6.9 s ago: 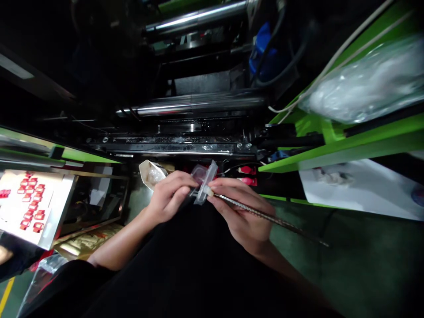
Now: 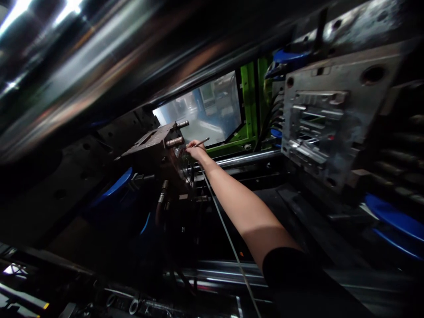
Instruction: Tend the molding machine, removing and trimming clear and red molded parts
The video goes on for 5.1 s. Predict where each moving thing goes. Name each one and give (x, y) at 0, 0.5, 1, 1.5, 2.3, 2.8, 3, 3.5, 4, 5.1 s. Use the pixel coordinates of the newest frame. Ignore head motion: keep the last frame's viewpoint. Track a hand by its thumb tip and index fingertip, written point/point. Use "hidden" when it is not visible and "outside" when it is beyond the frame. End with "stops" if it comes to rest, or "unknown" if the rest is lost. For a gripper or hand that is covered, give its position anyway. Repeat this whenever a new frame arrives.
ribbed metal rod with white tip: (199, 143) (198, 152) hidden hidden hidden hidden hidden hidden hidden hidden
right hand: (186, 149)/(190, 147) (185, 151)/(191, 151) outside unknown

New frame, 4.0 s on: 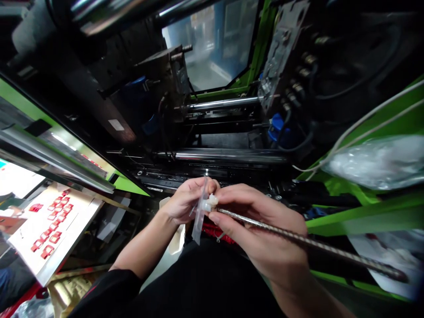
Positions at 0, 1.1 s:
ribbed metal rod with white tip: (308, 242) (290, 197)
clear molded plastic part: (201, 208) (222, 183)
left hand: (211, 187)/(208, 195) (220, 178)/(216, 184)
right hand: (210, 210)/(215, 201) (230, 193)/(237, 185)

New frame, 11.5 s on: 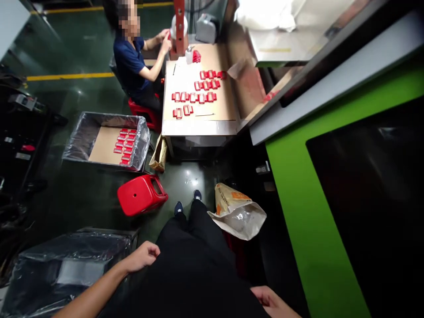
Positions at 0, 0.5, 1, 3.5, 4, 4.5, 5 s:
red plastic stool: (141, 194) (141, 194) (141, 194) (141, 194) (141, 194) (146, 193) (166, 199)
left hand: (158, 267)/(156, 265) (171, 217)/(168, 222) (191, 182)/(188, 180) unknown

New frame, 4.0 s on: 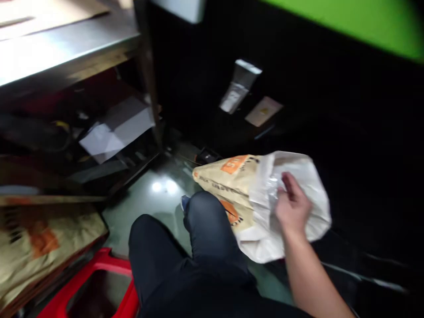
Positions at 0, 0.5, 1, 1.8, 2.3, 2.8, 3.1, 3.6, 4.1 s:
red plastic stool: (93, 287) outside outside hidden hidden hidden hidden hidden hidden

